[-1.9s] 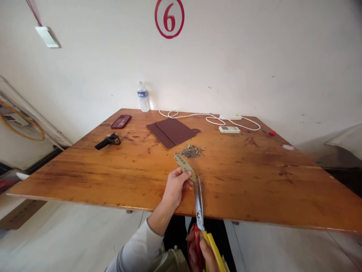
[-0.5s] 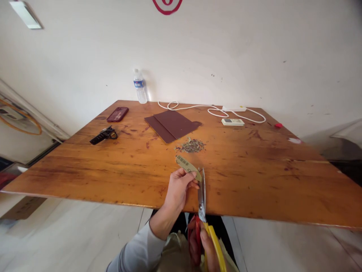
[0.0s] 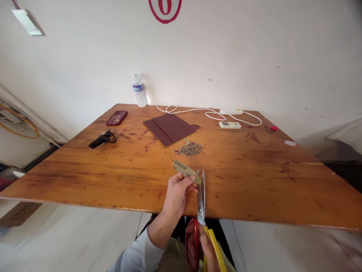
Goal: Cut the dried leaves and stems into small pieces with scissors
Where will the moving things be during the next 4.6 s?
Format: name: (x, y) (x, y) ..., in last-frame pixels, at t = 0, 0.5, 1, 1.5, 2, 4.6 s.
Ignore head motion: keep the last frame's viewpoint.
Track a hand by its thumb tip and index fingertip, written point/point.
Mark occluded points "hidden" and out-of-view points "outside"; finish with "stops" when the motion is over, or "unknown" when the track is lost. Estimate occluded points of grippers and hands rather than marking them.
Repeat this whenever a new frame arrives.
small olive printed sandpaper strip: (187, 171) (190, 173) (191, 172) (191, 171) (191, 169) (194, 175)

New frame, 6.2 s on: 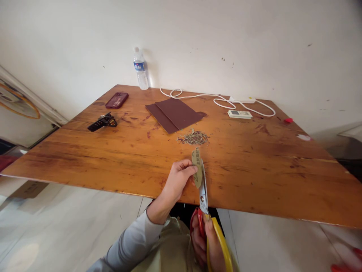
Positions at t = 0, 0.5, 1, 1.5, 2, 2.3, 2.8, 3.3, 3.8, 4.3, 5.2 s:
scissors with red and yellow handles: hidden hidden (207, 185) (208, 177) (209, 175) (209, 174) (210, 174) (210, 172) (210, 173) (211, 174) (213, 170)
small olive printed sandpaper strip: (197, 168) (197, 162) (197, 153) (198, 149) (197, 151) (196, 150) (195, 149) (194, 150) (191, 149) (189, 145) (195, 140)
left hand: (199, 168)/(194, 176) (199, 163)/(192, 170) (199, 151)/(195, 159) (200, 147)/(195, 154) (200, 148)/(193, 154) (200, 146)/(192, 153) (200, 146)/(192, 152) (198, 147)/(190, 153) (196, 146)/(193, 151) (196, 141)/(188, 146) (206, 141)/(204, 147)

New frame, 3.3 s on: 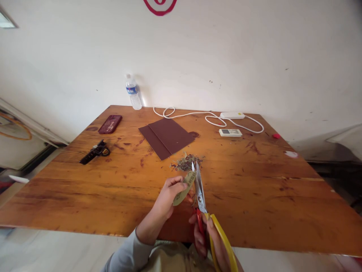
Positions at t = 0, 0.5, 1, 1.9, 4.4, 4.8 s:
scissors with red and yellow handles: (203, 208) (202, 209) (203, 208) (206, 205) (222, 213) (220, 207)
small olive printed sandpaper strip: (185, 189) (182, 189) (180, 185) (186, 178) (195, 225) (190, 214)
left hand: (188, 186)/(182, 192) (186, 187)/(184, 191) (186, 182)/(179, 184) (195, 181)/(195, 185) (193, 225)/(192, 227) (191, 216)/(188, 213)
right hand: (209, 214)/(191, 224) (208, 216)/(191, 225) (208, 215)/(193, 225) (209, 213)/(195, 222) (206, 221)/(209, 230) (202, 217)/(204, 222)

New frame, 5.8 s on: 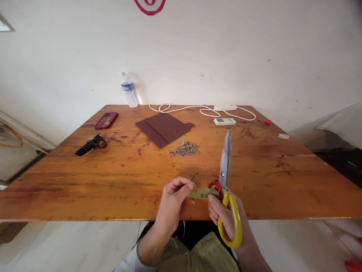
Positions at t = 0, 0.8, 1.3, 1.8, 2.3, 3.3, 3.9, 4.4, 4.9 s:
scissors with red and yellow handles: (223, 184) (216, 207) (239, 212) (246, 213) (253, 214) (203, 214) stops
small olive printed sandpaper strip: (201, 193) (178, 166) (178, 166) (179, 166) (181, 168) (180, 164) (182, 165) stops
left hand: (198, 185)/(195, 190) (184, 168)/(178, 170) (182, 167)/(177, 172) (184, 170)/(178, 172) (185, 171)/(180, 172) (185, 167)/(176, 173) (188, 168)/(180, 174) (188, 169)/(183, 176) (189, 170)/(183, 178)
right hand: (206, 192)/(211, 197) (216, 237)/(213, 220) (231, 230)/(238, 210) unknown

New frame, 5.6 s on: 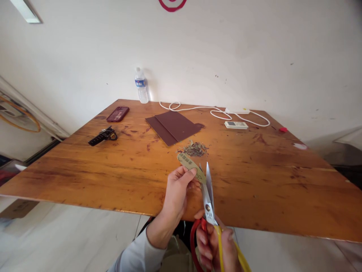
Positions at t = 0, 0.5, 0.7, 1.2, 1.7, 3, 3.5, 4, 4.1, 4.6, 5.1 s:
small olive printed sandpaper strip: (192, 167) (193, 167) (193, 166) (192, 164) (193, 165) (195, 170) (195, 171) (198, 175) (198, 175) (198, 176) (199, 180)
left hand: (198, 169)/(194, 179) (199, 169)/(192, 180) (199, 168)/(193, 179) (197, 167)/(193, 178) (197, 166)/(193, 177) (196, 172)/(192, 183) (196, 171)/(192, 182) (199, 175)/(195, 186) (200, 176)/(195, 186) (200, 176)/(195, 185) (203, 180)/(196, 190)
right hand: (228, 230)/(199, 219) (227, 228)/(198, 221) (228, 229)/(198, 221) (219, 226)/(197, 220) (221, 226)/(197, 221) (220, 226)/(198, 223) (217, 227)/(195, 227) (222, 222)/(197, 218) (220, 223)/(196, 221) (220, 221)/(198, 223) (224, 221)/(198, 221)

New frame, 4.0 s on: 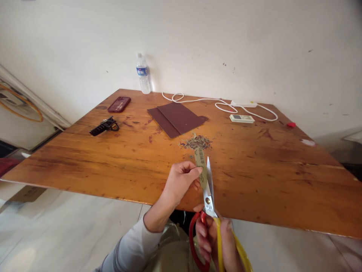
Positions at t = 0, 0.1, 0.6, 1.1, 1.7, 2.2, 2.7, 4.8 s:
scissors with red and yellow handles: (209, 209) (210, 209) (211, 210) (210, 209) (211, 210) (211, 209) (215, 201) hidden
small olive printed sandpaper strip: (201, 168) (201, 168) (201, 168) (203, 173) (201, 173) (205, 176) (209, 170) hidden
left hand: (203, 168)/(198, 178) (203, 168)/(198, 179) (203, 168)/(198, 177) (207, 172)/(199, 182) (207, 173)/(199, 181) (208, 177)/(200, 186) (204, 165)/(202, 181) (200, 155)/(198, 165)
right hand: (224, 214)/(199, 209) (222, 215)/(197, 212) (222, 213)/(200, 214) (226, 213)/(199, 212) (229, 218)/(198, 215) (234, 217)/(200, 213) (233, 202)/(203, 204) unknown

